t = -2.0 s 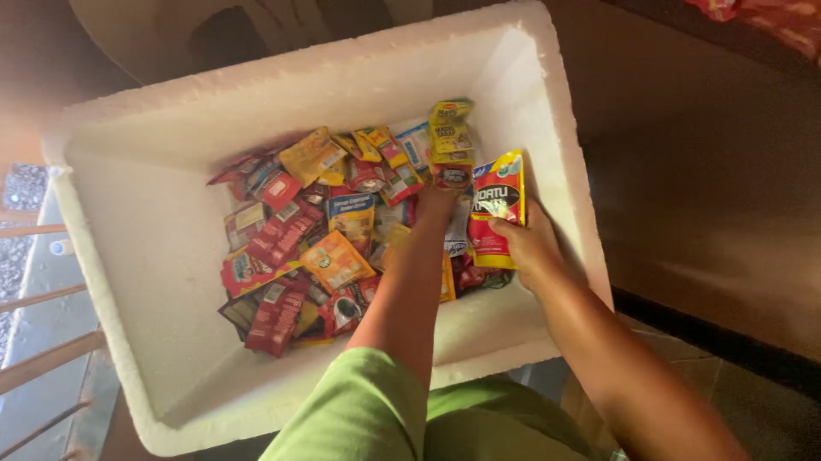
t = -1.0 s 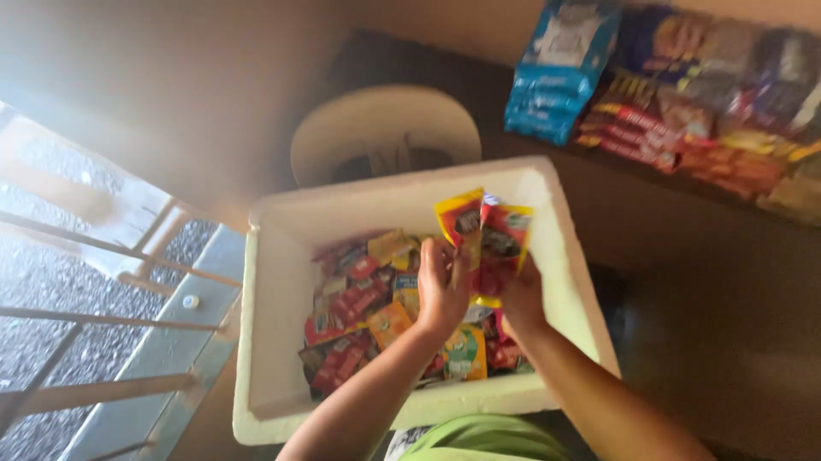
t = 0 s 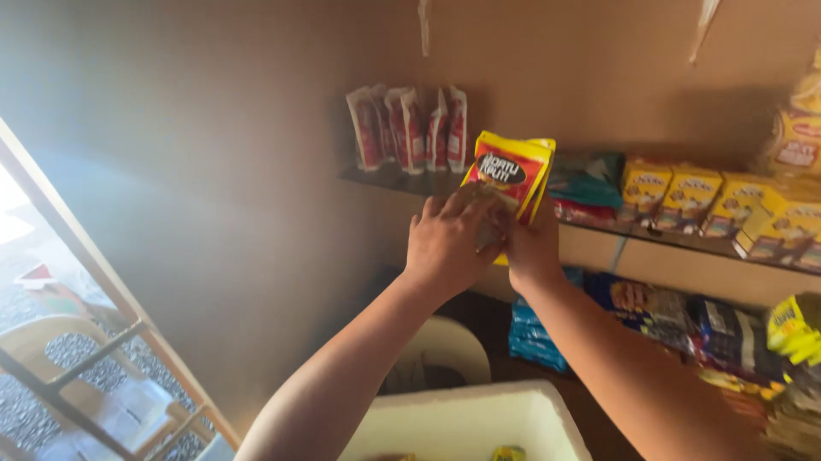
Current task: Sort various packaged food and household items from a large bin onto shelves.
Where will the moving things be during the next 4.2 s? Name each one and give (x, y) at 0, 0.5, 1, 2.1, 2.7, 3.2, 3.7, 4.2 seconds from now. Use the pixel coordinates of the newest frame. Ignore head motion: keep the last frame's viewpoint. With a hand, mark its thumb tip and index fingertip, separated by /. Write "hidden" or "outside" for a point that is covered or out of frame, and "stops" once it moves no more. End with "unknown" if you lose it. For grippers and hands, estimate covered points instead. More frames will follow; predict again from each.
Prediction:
red and yellow Datu Puti pouch: (539, 186) (493, 141) (493, 138) hidden hidden hidden hidden hidden
red and yellow Datu Puti pouch: (505, 186) (484, 140) (480, 142) hidden hidden hidden hidden hidden
left hand: (495, 247)/(492, 197) (484, 173)/(457, 121) (461, 173)/(460, 157) (449, 249)/(449, 236) outside outside outside outside
right hand: (498, 212)/(504, 183) (481, 152)/(509, 124) (496, 175)/(505, 153) (454, 224)/(462, 207) outside outside outside outside

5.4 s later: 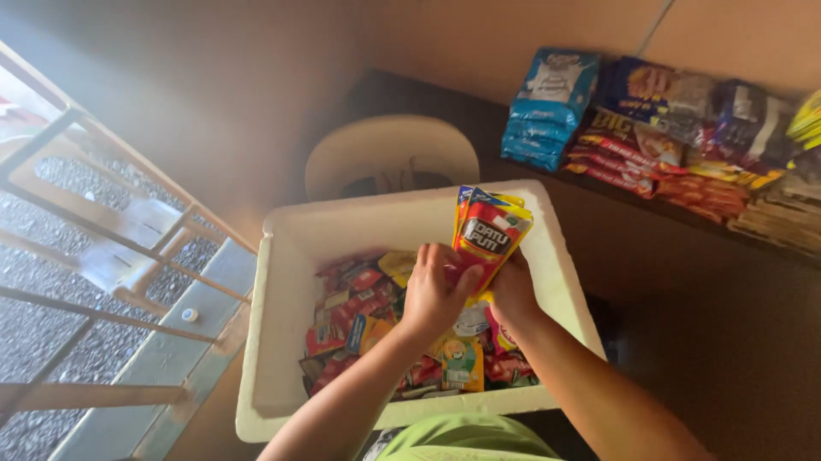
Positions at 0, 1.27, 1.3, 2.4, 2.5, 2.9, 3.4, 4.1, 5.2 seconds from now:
red and yellow Datu Puti pouch: (503, 237) outside outside outside outside outside outside hidden hidden
red and yellow Datu Puti pouch: (482, 243) outside outside outside outside outside outside hidden hidden
blue and yellow seasoning packet: (366, 334) hidden hidden hidden hidden hidden hidden hidden (368, 300)
left hand: (481, 277)/(458, 256) outside outside outside outside outside outside (440, 181)/(442, 175) (435, 308)/(423, 268)
right hand: (493, 246)/(486, 232) outside outside outside outside outside outside (468, 199)/(463, 187) (503, 285)/(505, 260)

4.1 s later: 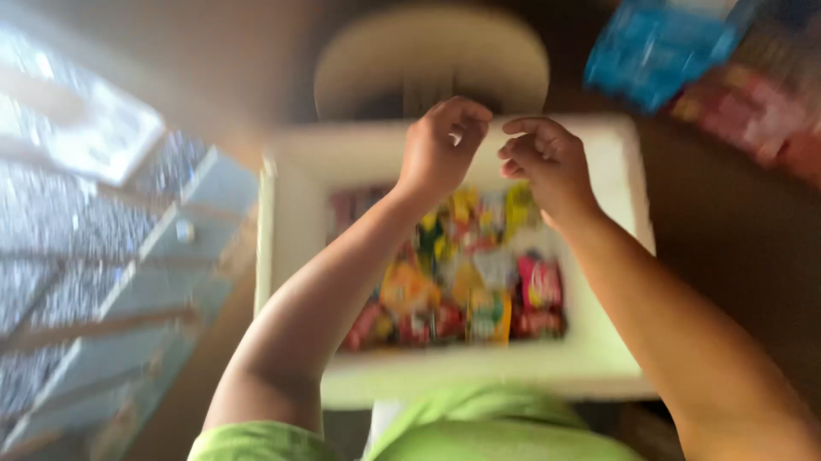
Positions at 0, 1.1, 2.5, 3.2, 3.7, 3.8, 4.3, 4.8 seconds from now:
red and yellow Datu Puti pouch: hidden hidden (502, 231) (538, 197) (522, 235) (518, 236) (525, 246) (522, 250)
left hand: (480, 124)/(484, 116) (451, 257)/(443, 212) (484, 219)/(480, 210) (506, 235)/(491, 210) (398, 291)/(414, 271) (395, 289)/(415, 268) (397, 273)/(381, 238) (452, 272)/(440, 263)
right hand: (511, 149)/(507, 132) (529, 243)/(538, 216) (531, 233)/(535, 222) (529, 200)/(522, 186) (508, 233)/(513, 223) (502, 236)/(506, 224) (510, 248)/(519, 241) (509, 250)/(518, 242)

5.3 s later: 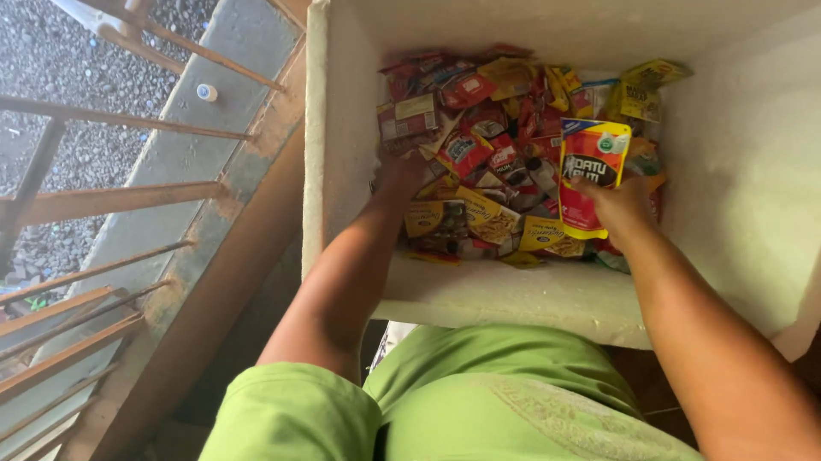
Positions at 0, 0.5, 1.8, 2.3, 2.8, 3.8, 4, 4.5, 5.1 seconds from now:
red and yellow Datu Puti pouch: (591, 177) (608, 162) (555, 185) (553, 187) (544, 159) outside outside hidden hidden
red and yellow Datu Puti pouch: hidden hidden hidden hidden (521, 240) outside outside hidden hidden
left hand: (423, 158)/(391, 151) (551, 186)/(564, 154) (463, 287)/(451, 277) (431, 259)/(442, 245) (504, 218)/(526, 207) outside outside unknown
right hand: (575, 180)/(584, 171) (586, 165)/(607, 149) (546, 190)/(546, 177) (544, 189)/(548, 167) (534, 173)/(527, 152) outside outside unknown

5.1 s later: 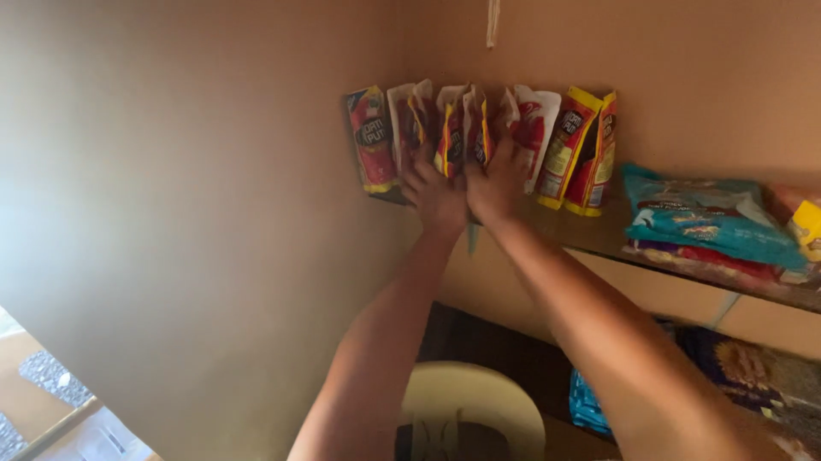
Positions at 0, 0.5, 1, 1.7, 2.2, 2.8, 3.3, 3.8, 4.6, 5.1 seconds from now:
left hand: (464, 171)/(416, 147) (457, 193)/(428, 161) (453, 396)/(453, 385) outside outside outside outside outside outside outside
right hand: (472, 160)/(504, 122) (483, 194)/(512, 139) (467, 385)/(475, 353) outside outside outside outside outside outside outside

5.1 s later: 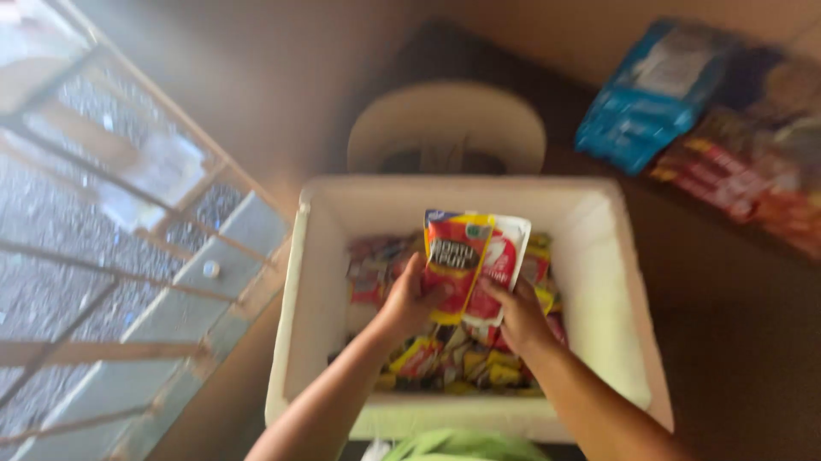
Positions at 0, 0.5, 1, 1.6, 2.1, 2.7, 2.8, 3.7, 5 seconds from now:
red and white Silver Swan soy sauce pouch: (498, 269) (553, 217) outside outside outside outside outside hidden hidden
red and yellow Datu Puti pouch: (453, 265) (491, 206) outside outside outside outside outside hidden hidden
left hand: (452, 287)/(446, 267) (484, 215)/(493, 201) outside outside outside outside outside (443, 266)/(441, 263) (467, 276)/(460, 271)
right hand: (488, 281)/(486, 264) (542, 227)/(535, 214) outside outside outside outside outside (476, 289)/(467, 273) (483, 259)/(460, 260)

